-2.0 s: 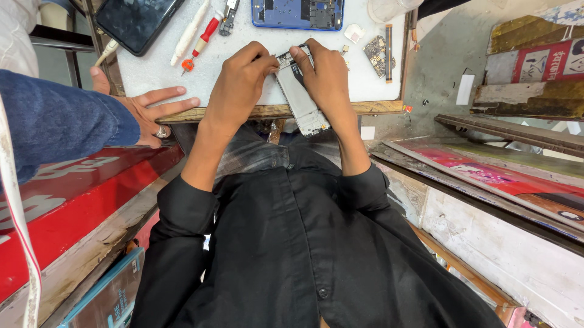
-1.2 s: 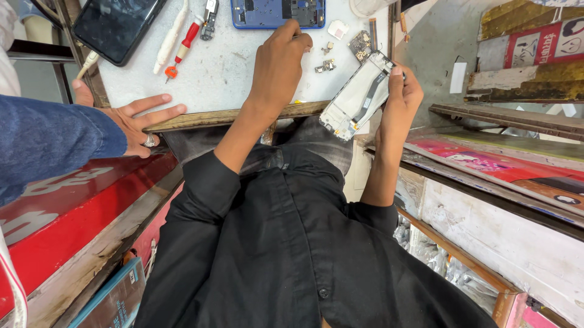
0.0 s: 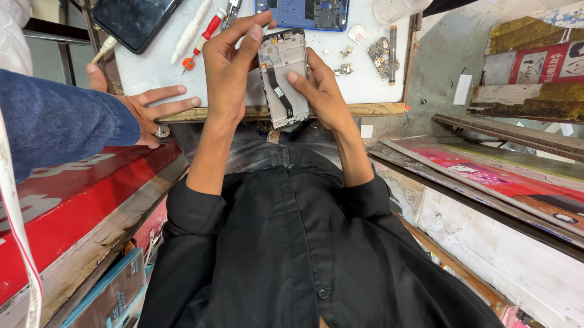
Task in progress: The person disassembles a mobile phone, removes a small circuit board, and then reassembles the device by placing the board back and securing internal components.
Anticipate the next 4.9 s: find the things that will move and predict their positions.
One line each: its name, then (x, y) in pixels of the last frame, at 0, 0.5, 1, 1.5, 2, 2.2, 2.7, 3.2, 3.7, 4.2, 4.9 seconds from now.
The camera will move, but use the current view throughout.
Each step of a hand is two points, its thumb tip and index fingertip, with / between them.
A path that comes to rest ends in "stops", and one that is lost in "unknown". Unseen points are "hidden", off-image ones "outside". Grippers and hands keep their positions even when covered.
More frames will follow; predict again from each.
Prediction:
phone display frame with flex cable: (285, 78) (284, 82) (284, 84) (305, 77) (307, 76) (307, 77) (325, 83) (359, 119) (355, 140) (353, 151) (355, 143)
small metal blade: (265, 26) (250, 34) (248, 34) (253, 40) (250, 38) (251, 39) (285, 70) (339, 134) (337, 150) (347, 162) (352, 152)
left hand: (259, 33)/(267, 16) (257, 37)/(252, 20) (248, 35)/(249, 22) (251, 42)/(249, 34) (249, 41)/(247, 32) (249, 42)/(247, 34) (279, 80)/(273, 67) (332, 147)/(323, 141) (331, 170)/(322, 154) (335, 165)/(336, 168) (338, 158)/(341, 162)
right hand: (289, 76)/(286, 50) (288, 71)/(284, 53) (290, 71)/(286, 53) (306, 64)/(299, 45) (304, 75)/(300, 44) (310, 79)/(301, 46) (319, 86)/(333, 63) (352, 128)/(358, 112) (354, 150)/(366, 136) (360, 164)/(382, 147) (362, 153)/(370, 135)

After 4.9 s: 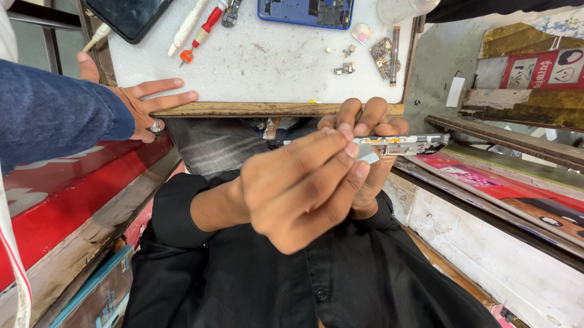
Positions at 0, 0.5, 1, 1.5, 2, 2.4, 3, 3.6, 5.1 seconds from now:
phone display frame with flex cable: (367, 144) (364, 140) (364, 138) (365, 139) (363, 141) (363, 141) (360, 140) (352, 145) (357, 141)
small metal blade: (366, 153) (364, 145) (358, 139) (356, 140) (352, 140) (355, 140) (355, 139) (354, 147) (356, 147)
left hand: (350, 159)/(355, 163) (343, 157)/(359, 150) (339, 157)/(356, 147) (344, 157)/(351, 141) (341, 150)/(348, 133) (344, 151)/(352, 134) (340, 148)/(351, 140) (332, 159)/(356, 157) (344, 159)/(347, 153)
right hand: (370, 154)/(379, 137) (365, 153)/(373, 126) (350, 150)/(364, 124) (348, 146)/(367, 123) (343, 142)/(362, 123) (340, 142)/(361, 126) (342, 144)/(356, 121) (347, 149)/(359, 134) (374, 148)/(366, 131)

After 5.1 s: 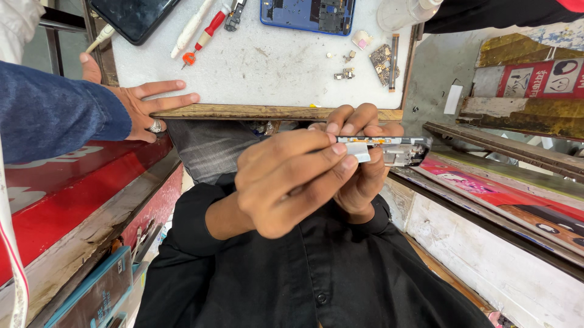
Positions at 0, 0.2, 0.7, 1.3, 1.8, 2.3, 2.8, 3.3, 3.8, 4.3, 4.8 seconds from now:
phone display frame with flex cable: (358, 147) (354, 146) (353, 144) (357, 145) (356, 144) (355, 143) (358, 140) (350, 138) (338, 144) (348, 152) (360, 146)
small metal blade: (358, 152) (357, 152) (360, 147) (358, 144) (358, 142) (356, 141) (353, 137) (348, 137) (293, 102) (336, 139) (353, 157)
left hand: (345, 164)/(348, 159) (343, 160)/(353, 159) (341, 160)/(354, 158) (347, 158)/(354, 148) (349, 161)/(353, 149) (349, 158)/(351, 150) (345, 154)/(348, 144) (335, 151)/(349, 149) (304, 115)/(315, 106) (334, 146)/(333, 123) (347, 164)/(345, 147)
right hand: (374, 153)/(367, 136) (372, 153)/(365, 136) (367, 154)/(365, 134) (365, 151)/(359, 130) (361, 149)/(355, 129) (361, 146)/(349, 126) (358, 143)/(347, 123) (357, 143)/(344, 121) (352, 142)/(350, 122) (369, 143)/(365, 87) (369, 153)/(378, 89)

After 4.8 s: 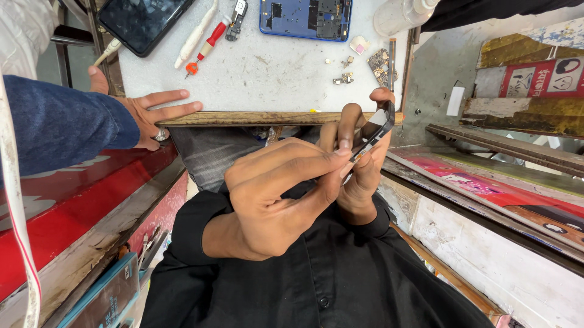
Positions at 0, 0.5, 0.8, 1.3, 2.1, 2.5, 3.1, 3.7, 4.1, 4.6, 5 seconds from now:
phone display frame with flex cable: (356, 150) (355, 150) (345, 149) (344, 138) (348, 132) (342, 138) (340, 138) (339, 139) (336, 135) stops
small metal blade: (348, 160) (345, 143) (343, 135) (340, 122) (340, 124) (342, 121) (337, 121) (335, 125) (331, 114) stops
left hand: (342, 168)/(339, 151) (344, 158)/(342, 147) (341, 143)/(343, 128) (336, 132)/(335, 119) (338, 133)/(336, 119) (338, 129)/(340, 116) (335, 128)/(337, 113) (330, 130)/(335, 119) (327, 124)/(327, 108) stops
right hand: (365, 157)/(373, 95) (363, 155)/(381, 95) (359, 144)/(371, 88) (355, 135)/(372, 86) (353, 132)/(373, 85) (354, 131)/(368, 86) (352, 134)/(372, 88) (351, 135)/(363, 83) (343, 131)/(366, 86) (340, 132)/(368, 86) (336, 129)/(366, 87)

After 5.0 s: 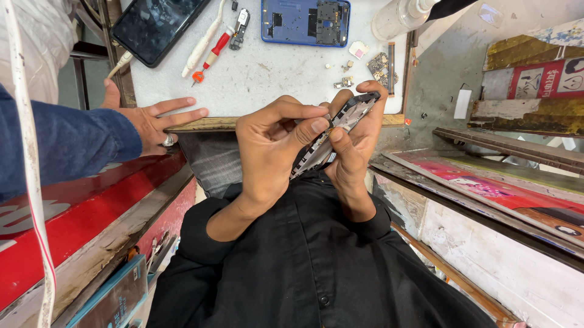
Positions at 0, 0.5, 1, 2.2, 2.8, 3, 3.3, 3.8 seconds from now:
phone display frame with flex cable: (332, 135) (331, 129) (335, 127) (339, 131) (334, 125) (334, 126) (331, 126) (323, 115)
small metal blade: (326, 116) (316, 107) (294, 92) (309, 102) (310, 97) (312, 97) (310, 95) (296, 83)
left hand: (324, 124)/(322, 109) (316, 114)/(311, 100) (297, 102)/(310, 98) (318, 117)/(311, 107) (313, 112)/(307, 104) (315, 110)/(311, 100) (317, 108)/(311, 96) (295, 89)/(300, 83)
right hand: (333, 130)/(362, 89) (327, 120)/(373, 98) (329, 117)/(371, 102) (330, 130)/(373, 122) (325, 124)/(367, 111) (331, 119)/(369, 107) (328, 119)/(367, 105) (324, 100)/(351, 73)

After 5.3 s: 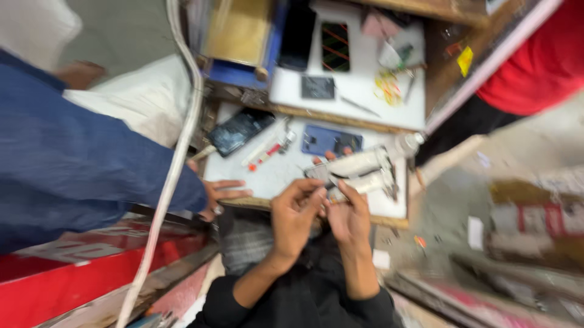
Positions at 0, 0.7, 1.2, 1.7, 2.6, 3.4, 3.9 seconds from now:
phone display frame with flex cable: (349, 173) (331, 150) (372, 136) (378, 147) (385, 160) (373, 174) (365, 190)
small metal blade: (327, 186) (305, 174) (331, 160) (347, 170) (349, 180) (329, 202) (333, 236)
left hand: (324, 192)/(324, 183) (302, 180)/(300, 168) (326, 166)/(325, 155) (344, 181)/(341, 172) (344, 188)/(341, 183) (321, 203)/(317, 198) (324, 238)/(321, 234)
right hand: (342, 183)/(349, 152) (331, 151)/(321, 128) (382, 137)/(367, 110) (395, 153)/(379, 127) (410, 161)/(390, 138) (422, 154)/(373, 116) (405, 157)/(351, 117)

